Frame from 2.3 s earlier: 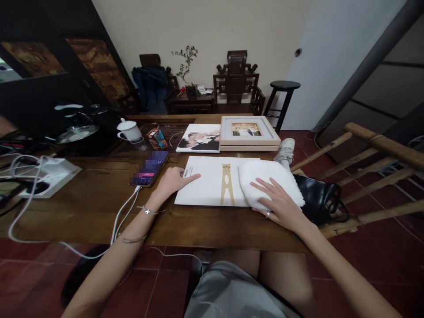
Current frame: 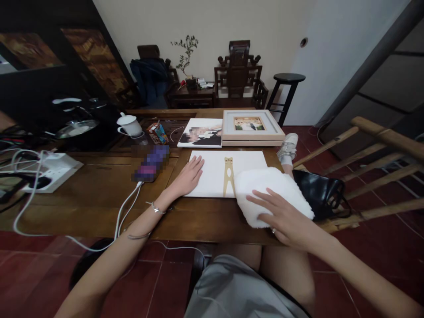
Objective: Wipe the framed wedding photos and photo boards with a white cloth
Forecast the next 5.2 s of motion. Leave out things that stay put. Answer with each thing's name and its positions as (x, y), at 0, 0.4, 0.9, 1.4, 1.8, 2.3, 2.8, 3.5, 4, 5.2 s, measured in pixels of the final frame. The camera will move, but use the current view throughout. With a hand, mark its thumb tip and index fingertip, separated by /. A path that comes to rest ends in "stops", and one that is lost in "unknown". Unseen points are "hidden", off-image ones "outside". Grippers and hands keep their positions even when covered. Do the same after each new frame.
fluffy white cloth: (270, 195) (258, 160) (269, 192) (257, 162) (261, 174) (258, 168) (235, 171) (233, 160) (235, 191) (229, 192)
right hand: (276, 223)/(254, 220) (254, 176)/(242, 172) (271, 218)/(251, 214) (253, 178)/(241, 174) (259, 197)/(241, 191) (254, 187)/(240, 181) (231, 190)/(216, 185) (226, 177)/(212, 175) (225, 216)/(210, 211) (219, 216)/(206, 215)

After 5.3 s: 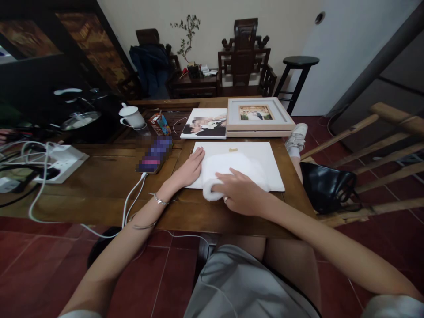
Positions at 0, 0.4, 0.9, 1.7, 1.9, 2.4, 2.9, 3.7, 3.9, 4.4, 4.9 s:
fluffy white cloth: (234, 176) (229, 153) (221, 149) (207, 143) (220, 141) (275, 149) (280, 175) (278, 176) (278, 176) (278, 178) (268, 149)
left hand: (203, 162)/(206, 152) (203, 156)/(204, 149) (200, 151)/(204, 148) (205, 164)/(208, 159) stops
right hand: (227, 194)/(213, 192) (220, 167)/(207, 163) unknown

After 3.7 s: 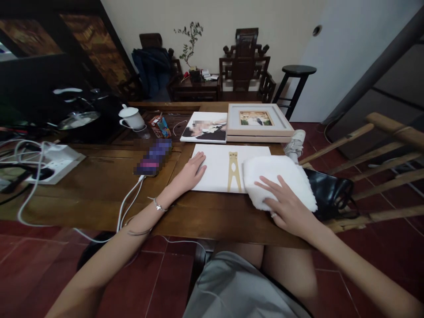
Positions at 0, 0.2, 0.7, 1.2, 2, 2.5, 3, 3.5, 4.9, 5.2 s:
fluffy white cloth: (278, 182) (277, 182) (277, 184) (267, 154) (267, 157) (268, 165) (262, 148) (275, 193) (241, 155) (240, 174)
right hand: (275, 209)/(260, 207) (276, 208)/(263, 209) (281, 207)/(263, 210) (266, 172)/(253, 169) (265, 174)/(251, 170) (267, 186)/(252, 183) (259, 158)/(247, 158) (277, 219)/(256, 214) (235, 170)/(218, 164) (230, 192)/(214, 186)

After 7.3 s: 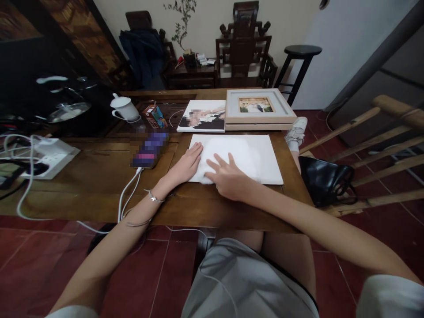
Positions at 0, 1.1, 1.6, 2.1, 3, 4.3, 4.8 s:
fluffy white cloth: (231, 161) (213, 167) (226, 141) (242, 152) (276, 178) (276, 182) (262, 140)
left hand: (201, 157)/(205, 147) (185, 140)/(194, 132) (203, 158)/(209, 151) stops
right hand: (218, 179)/(206, 176) (210, 187)/(198, 191) (217, 149)/(208, 147) unknown

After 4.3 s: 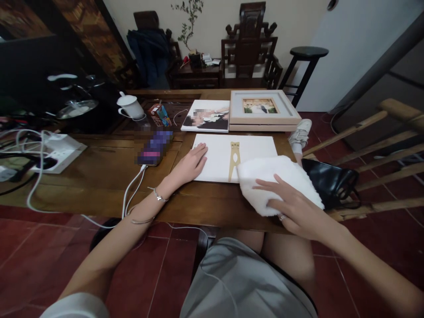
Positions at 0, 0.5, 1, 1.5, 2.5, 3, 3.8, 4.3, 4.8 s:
fluffy white cloth: (278, 184) (266, 141) (276, 174) (266, 150) (244, 164) (239, 147) (236, 145) (235, 173) (233, 148)
right hand: (284, 213)/(262, 212) (262, 155)/(250, 154) (280, 196)/(261, 195) (262, 165)/(250, 165) (241, 185)/(224, 183) (232, 166)/(217, 160) (228, 158)/(215, 156) (221, 198)/(211, 192) (227, 164)/(215, 160)

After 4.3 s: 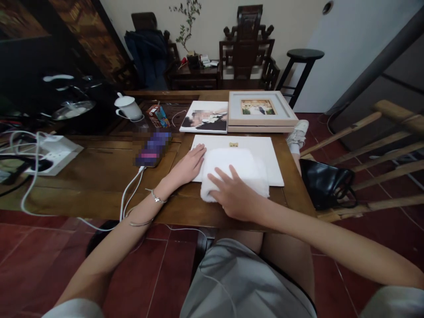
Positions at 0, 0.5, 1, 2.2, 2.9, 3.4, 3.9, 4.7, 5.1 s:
fluffy white cloth: (234, 174) (232, 148) (216, 158) (223, 139) (276, 172) (270, 153) (266, 138) (272, 161) (266, 138)
left hand: (203, 159)/(208, 150) (204, 159)/(208, 150) (194, 142)/(200, 136) (202, 157)/(206, 149) stops
right hand: (220, 198)/(210, 193) (225, 164)/(214, 161) (210, 180)/(198, 180) (215, 136)/(209, 142) (272, 190)/(257, 191) (269, 168)/(256, 168) (264, 149)/(254, 150) (278, 175)/(269, 180) (266, 148)/(262, 150)

